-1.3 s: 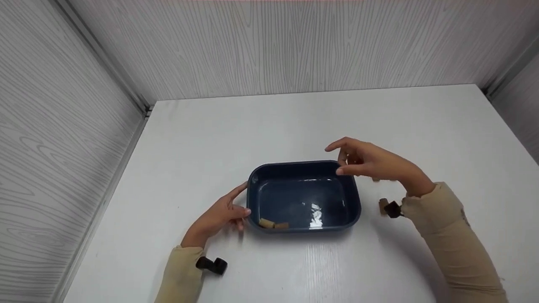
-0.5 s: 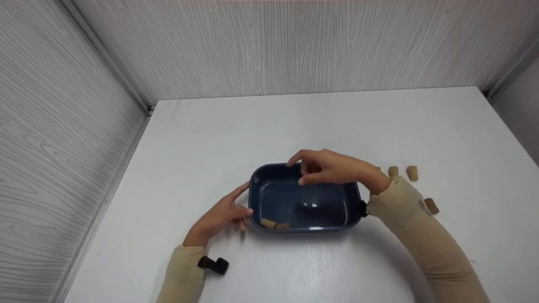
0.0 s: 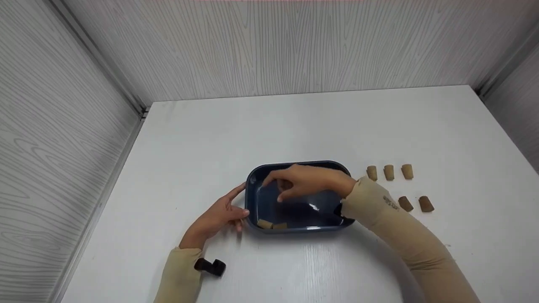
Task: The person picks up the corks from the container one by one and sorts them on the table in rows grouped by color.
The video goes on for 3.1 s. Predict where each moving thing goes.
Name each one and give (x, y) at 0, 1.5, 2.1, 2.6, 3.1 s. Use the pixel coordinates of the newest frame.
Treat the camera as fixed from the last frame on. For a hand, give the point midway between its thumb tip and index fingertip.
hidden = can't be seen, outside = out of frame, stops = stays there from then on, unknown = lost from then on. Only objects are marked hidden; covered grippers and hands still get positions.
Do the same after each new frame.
light tan cork: (264, 224) (265, 224) (266, 215) (280, 193) (304, 176)
right hand: (267, 189) (264, 216) (266, 210) (277, 189) (301, 173)

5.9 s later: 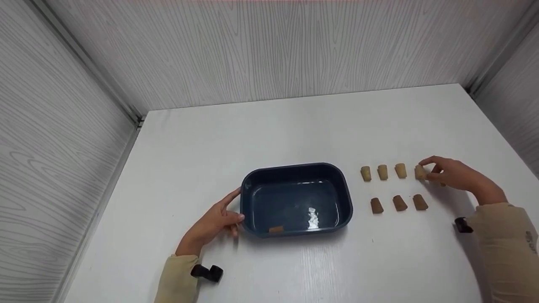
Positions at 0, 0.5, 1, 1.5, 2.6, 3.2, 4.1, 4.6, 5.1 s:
right hand: (417, 167) (414, 167) (413, 170) (413, 169) (418, 169) (418, 169) (417, 166) (421, 164) (418, 156)

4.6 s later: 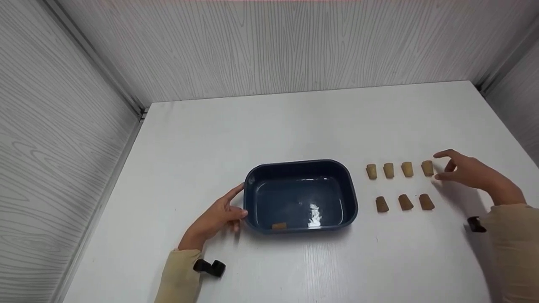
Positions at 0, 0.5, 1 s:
right hand: (429, 163) (426, 154) (397, 154)

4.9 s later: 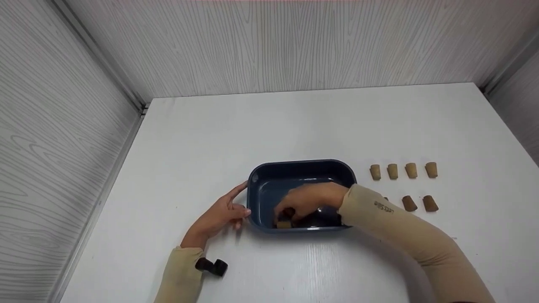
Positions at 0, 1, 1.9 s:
brown cork: (284, 224) (300, 186) (372, 174)
right hand: (281, 219) (297, 184) (367, 172)

